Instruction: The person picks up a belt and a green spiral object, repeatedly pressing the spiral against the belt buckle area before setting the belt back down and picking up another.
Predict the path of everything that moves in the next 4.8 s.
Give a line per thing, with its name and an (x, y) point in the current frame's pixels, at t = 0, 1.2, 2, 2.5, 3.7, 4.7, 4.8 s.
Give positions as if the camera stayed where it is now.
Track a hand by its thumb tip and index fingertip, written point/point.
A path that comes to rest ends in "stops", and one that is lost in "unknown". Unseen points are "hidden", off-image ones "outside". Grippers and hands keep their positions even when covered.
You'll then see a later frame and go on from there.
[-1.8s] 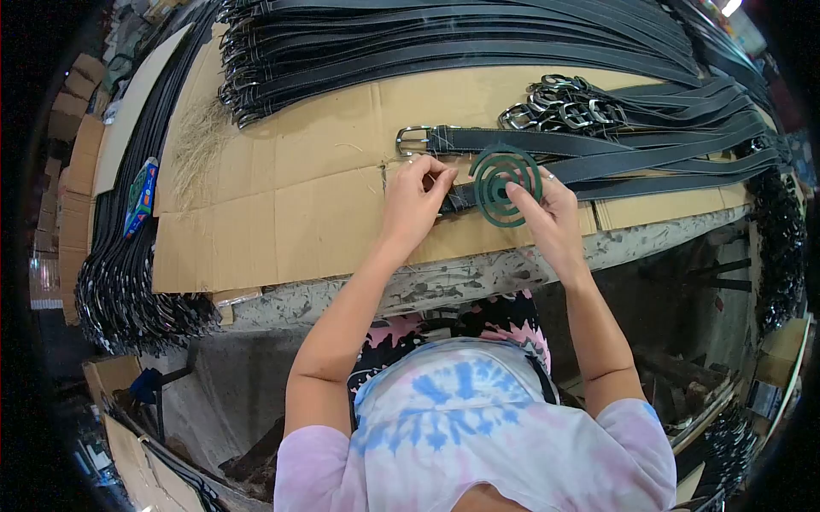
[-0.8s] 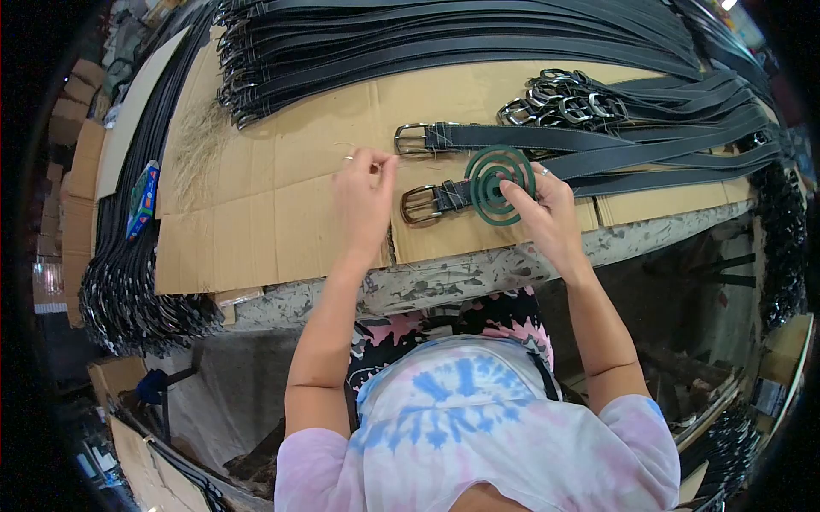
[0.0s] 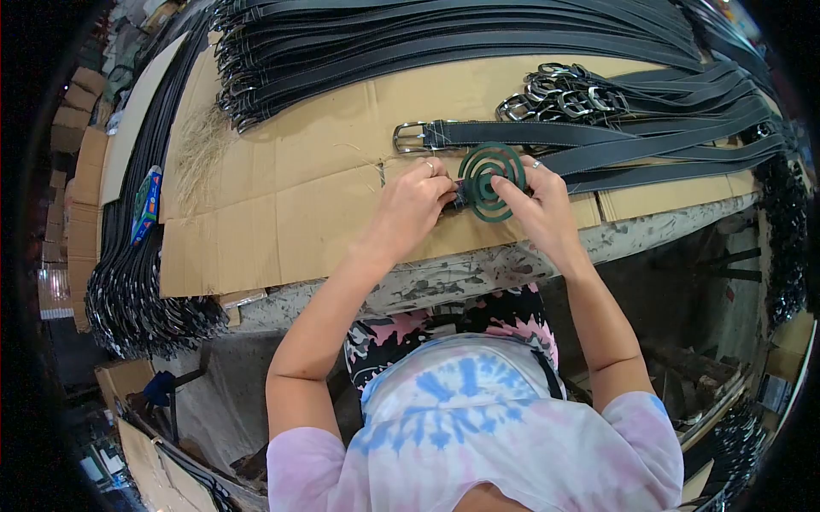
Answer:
green spiral mosquito coil: (492, 182) (509, 207) (502, 209) (501, 211) (469, 196) (476, 185) (486, 171)
left hand: (451, 196)/(450, 188) (446, 198)/(450, 193) (447, 202)/(448, 194) (445, 205)/(447, 195) (425, 193)/(420, 187) (404, 179)/(401, 171) (398, 170)/(394, 162)
right hand: (497, 182)/(495, 179) (517, 212)/(510, 207) (507, 217)/(501, 212) (506, 217)/(500, 212) (475, 200)/(470, 196) (484, 184)/(479, 181) (490, 171)/(485, 170)

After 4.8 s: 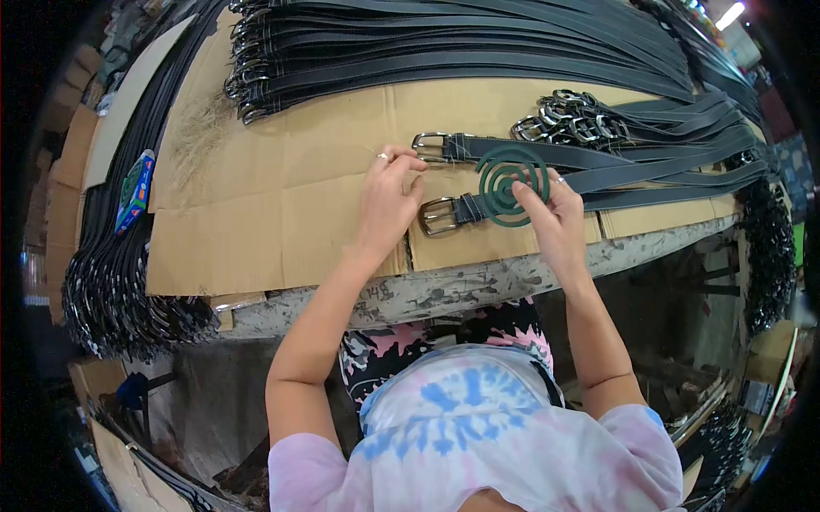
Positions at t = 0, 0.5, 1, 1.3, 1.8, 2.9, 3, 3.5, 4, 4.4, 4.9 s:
green spiral mosquito coil: (512, 186) (491, 158) (503, 148) (481, 158) (476, 160) (504, 145) (500, 146) (495, 145) (512, 149) (512, 165) (505, 164)
left hand: (421, 178)/(419, 169) (447, 161)/(439, 158) (452, 168)/(441, 165) (441, 160)/(436, 163) (443, 153)/(435, 153) (466, 134)/(460, 129) (463, 130)/(458, 129) (463, 129)/(456, 129) (443, 119)/(442, 113) (454, 146)/(463, 141) (455, 149)/(461, 145)
right hand: (518, 186)/(511, 185) (496, 162)/(491, 157) (508, 150)/(504, 149) (486, 162)/(482, 156) (481, 163)/(479, 157) (510, 144)/(509, 147) (506, 144)/(502, 148) (501, 143)/(501, 147) (518, 147)/(514, 150) (518, 166)/(514, 168) (511, 164)/(507, 159)

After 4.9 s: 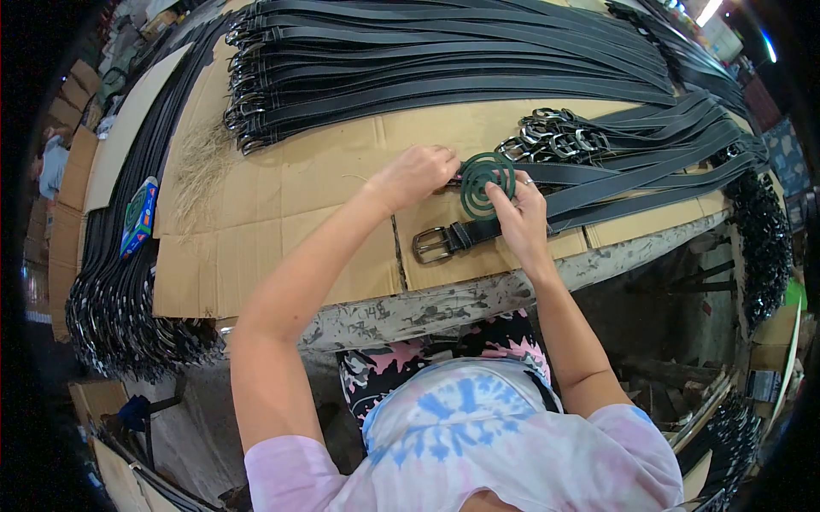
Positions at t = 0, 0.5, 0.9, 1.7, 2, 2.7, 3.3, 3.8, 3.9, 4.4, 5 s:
green spiral mosquito coil: (487, 186) (484, 185) (482, 184) (465, 167) (482, 161) (491, 164) (483, 165) (477, 158) (480, 157) (483, 160) (464, 165)
left hand: (441, 174)/(447, 170) (441, 173)/(442, 169) (441, 172)/(441, 169) (426, 161)/(426, 158) (430, 175)/(427, 156) (422, 164)/(417, 164) (437, 164)/(430, 161) (426, 159)/(423, 164) (427, 162)/(425, 163) (431, 157)/(431, 156) (429, 153)/(421, 157)
right hand: (492, 185)/(489, 180) (489, 183)/(486, 179) (489, 184)/(485, 180) (469, 168)/(469, 170) (487, 160)/(480, 164) (495, 164)/(487, 162) (489, 164)/(480, 162) (481, 158)/(474, 161) (485, 157)/(477, 159) (491, 159)/(482, 164) (468, 164)/(467, 171)

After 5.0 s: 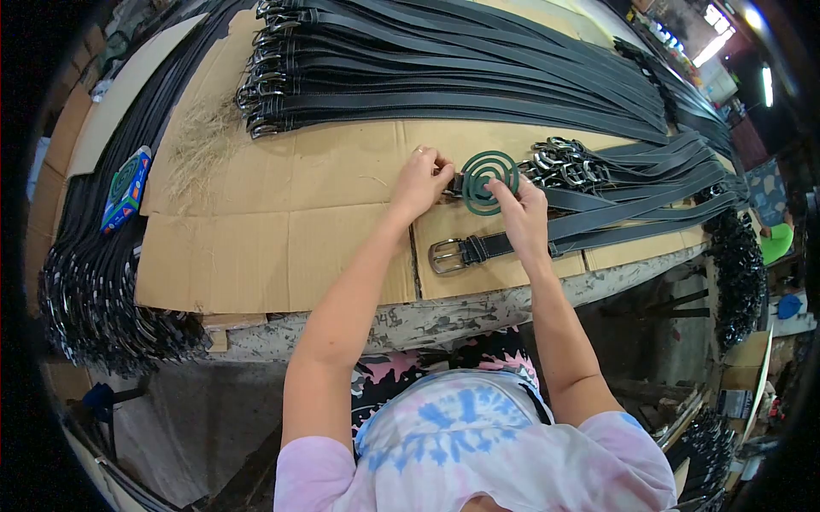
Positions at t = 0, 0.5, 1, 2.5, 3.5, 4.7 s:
green spiral mosquito coil: (489, 182) (482, 179) (481, 180) (649, 302) (474, 223) (447, 227)
black belt with metal buckle: (596, 220) (596, 220) (596, 220) (565, 221) stops
left hand: (452, 165)/(442, 168) (455, 166)/(443, 166) (455, 166)/(443, 166) (402, 226)/(406, 227) (420, 219)/(414, 226) (411, 220)/(404, 227)
right hand: (495, 181)/(491, 188) (486, 176)/(493, 188) (482, 179)/(487, 184) (655, 294)/(647, 298) (478, 218)/(474, 225) (453, 225)/(450, 225)

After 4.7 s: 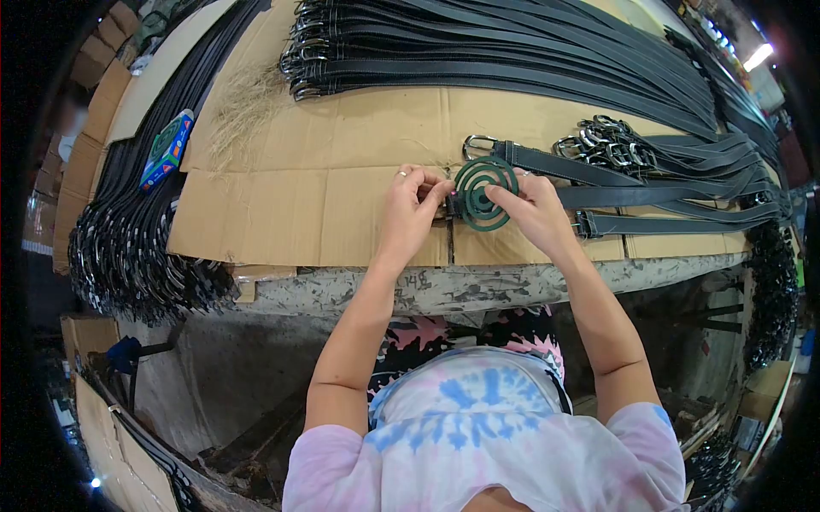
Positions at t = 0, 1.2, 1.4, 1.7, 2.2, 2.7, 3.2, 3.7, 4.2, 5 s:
green spiral mosquito coil: (486, 193) (512, 198) (542, 179) (523, 207) (514, 217) (539, 196) (689, 158) (774, 167) (703, 51) (666, 165)
black belt with metal buckle: (609, 196) (608, 197) (610, 197) (612, 196) (614, 196) (634, 199) (632, 177) (555, 57) outside (561, 19)
left hand: (449, 183)/(442, 189) (419, 175)/(407, 164) (463, 206)/(459, 186) (468, 206)/(464, 204) (468, 203)/(462, 204) (470, 208)/(468, 190) (444, 210)/(442, 172) (263, 85)/(265, 50) outside (503, 162)/(513, 132)
right hand: (491, 191)/(489, 191) (519, 192)/(512, 192) (547, 177)/(538, 182) (532, 206)/(524, 202) (520, 219)/(511, 215) (555, 194)/(541, 196) (695, 168)/(676, 178) (771, 166)/(776, 164) (715, 61)/(707, 59) (671, 173)/(659, 168)

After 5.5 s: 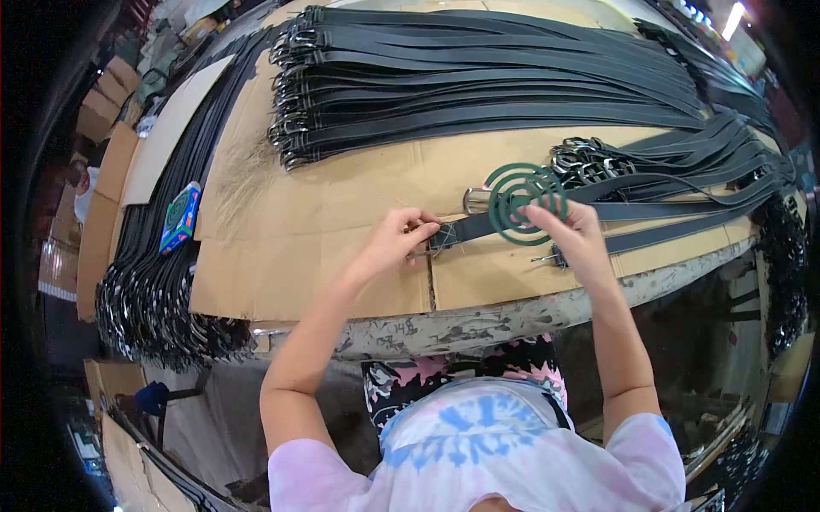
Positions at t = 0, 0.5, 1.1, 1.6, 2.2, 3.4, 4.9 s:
green spiral mosquito coil: (527, 204) (490, 211) (482, 229) (479, 235) (481, 220) (461, 241) (481, 241)
black belt with metal buckle: (600, 211) (584, 198) (579, 200) stops
left hand: (435, 227)/(437, 235) (431, 232)/(430, 223) (432, 229)/(430, 229) (433, 234)/(431, 233) (436, 240)/(427, 233) (418, 232)/(419, 235) (440, 236)/(434, 237)
right hand: (532, 212)/(523, 209) (493, 215)/(485, 215) (487, 229)/(479, 229) (482, 240)/(480, 236) (484, 224)/(479, 222) (465, 248)/(463, 239) (485, 249)/(481, 236)

